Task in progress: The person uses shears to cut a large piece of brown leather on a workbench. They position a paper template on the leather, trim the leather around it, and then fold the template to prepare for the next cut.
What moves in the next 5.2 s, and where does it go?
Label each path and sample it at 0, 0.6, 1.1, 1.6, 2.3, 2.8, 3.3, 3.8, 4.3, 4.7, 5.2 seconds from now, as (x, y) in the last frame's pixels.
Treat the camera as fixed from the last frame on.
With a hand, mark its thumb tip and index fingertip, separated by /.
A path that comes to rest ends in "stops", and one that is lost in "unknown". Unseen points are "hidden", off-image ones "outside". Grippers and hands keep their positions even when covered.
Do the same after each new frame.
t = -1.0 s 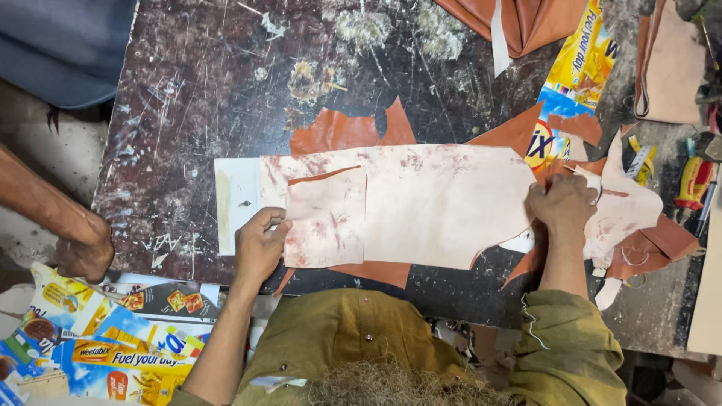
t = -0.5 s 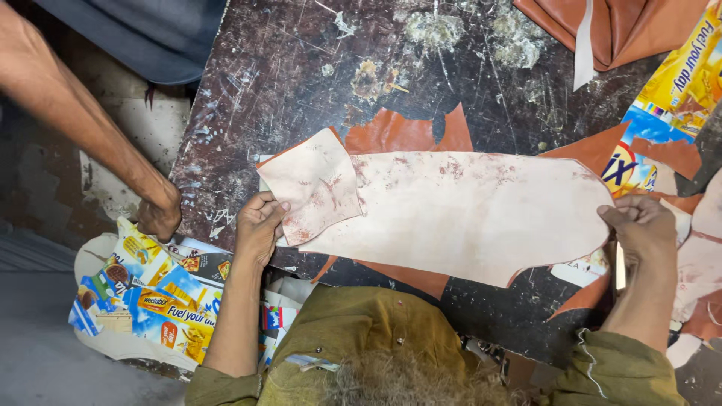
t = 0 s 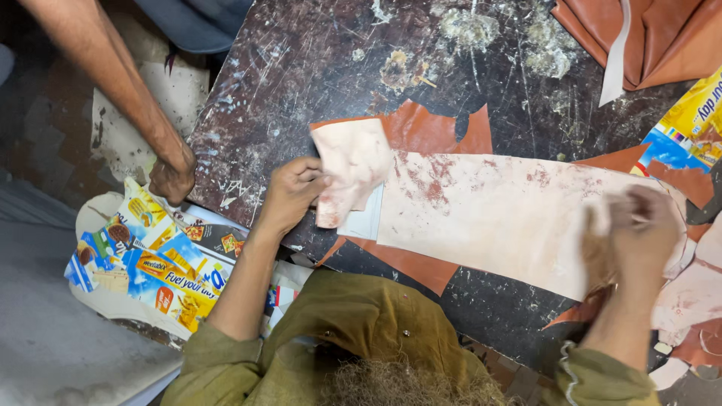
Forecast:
long pale leather panel: (525, 223) (539, 221) (539, 221) (539, 221) (539, 221) (523, 223) (519, 218) (512, 176) (559, 216) (561, 230) (561, 230)
square leather piece with pale stained back: (351, 167) (381, 200) (386, 199) (381, 201) (382, 200) (321, 190) (299, 187) (299, 187) (299, 187) (313, 187) (383, 197)
red-handled shears: (613, 305) (598, 336) stops
left hand: (331, 178)/(331, 170) (350, 203)/(349, 191) (346, 199)/(341, 187) (344, 199)/(340, 190) (338, 198)/(337, 188) (280, 192)/(276, 184) (319, 202)/(320, 197) (432, 401)/(424, 371) (319, 174)/(308, 159) (284, 189)/(254, 174) (367, 202)/(364, 189)
right hand: (609, 196)/(620, 190) (424, 205)/(435, 186) (421, 206)/(438, 186) (415, 202)/(428, 182) (418, 191)/(426, 183) (392, 201)/(409, 192) (390, 202)/(410, 188) (459, 186)/(465, 179) (572, 210)/(588, 193) (403, 221)/(403, 214) (403, 203)/(399, 187)

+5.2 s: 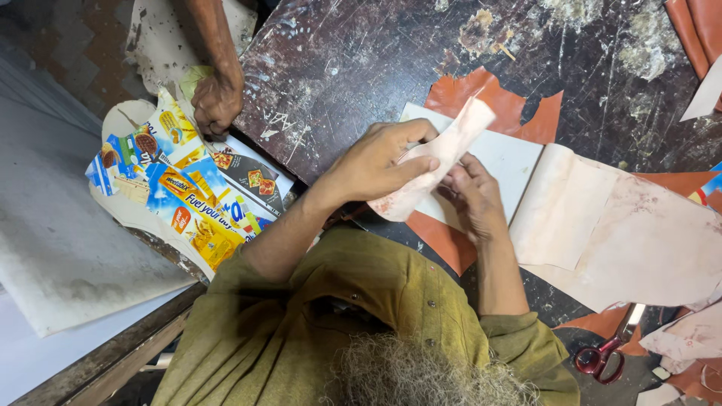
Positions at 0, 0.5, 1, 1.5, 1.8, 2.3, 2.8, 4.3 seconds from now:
square leather piece with pale stained back: (434, 161) (429, 164) (427, 161) (448, 169) (413, 191) (432, 168) (425, 169) (490, 58)
square brown leather piece: hidden hidden hidden (443, 210) (407, 207) hidden hidden (425, 166)
left hand: (425, 160)/(424, 146) (392, 157)/(389, 149) (376, 156)/(397, 146) (397, 137)/(408, 130) (375, 155)/(385, 149) (387, 162)/(398, 157) (386, 159)/(383, 148) (395, 146)/(374, 145)
right hand: (452, 173)/(448, 156) (465, 180)/(474, 174) (470, 183)/(461, 167) (507, 189)/(501, 176) (480, 199)/(474, 191) (470, 183)/(469, 179) (461, 187)/(477, 172) (454, 184)/(467, 179)

